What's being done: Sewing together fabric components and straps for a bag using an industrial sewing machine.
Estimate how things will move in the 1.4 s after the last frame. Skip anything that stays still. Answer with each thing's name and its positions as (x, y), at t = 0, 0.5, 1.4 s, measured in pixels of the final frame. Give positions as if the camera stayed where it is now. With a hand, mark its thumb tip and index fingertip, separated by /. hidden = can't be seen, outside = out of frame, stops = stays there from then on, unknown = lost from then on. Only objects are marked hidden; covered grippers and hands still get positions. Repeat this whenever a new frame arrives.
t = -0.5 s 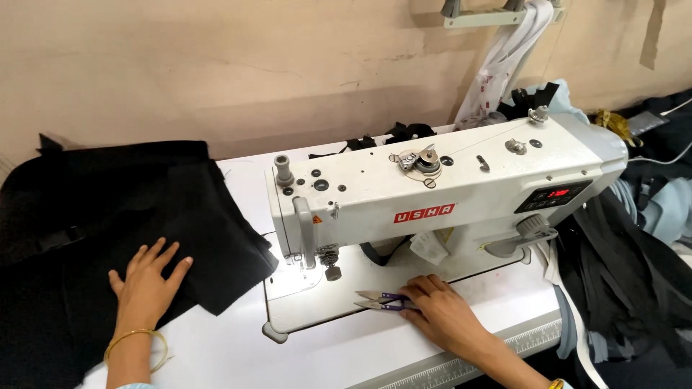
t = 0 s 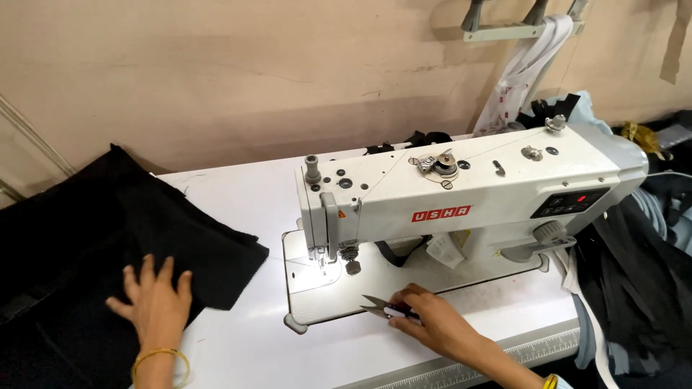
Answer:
black fabric bag panel: (92, 270) (73, 290) (74, 290)
purple thread snips: (394, 310) (288, 298) (287, 297)
left hand: (193, 273)/(174, 259) (250, 267)/(247, 263) (252, 278)/(249, 276)
right hand: (392, 322)/(393, 307) (291, 287)/(275, 299) (289, 284)/(274, 292)

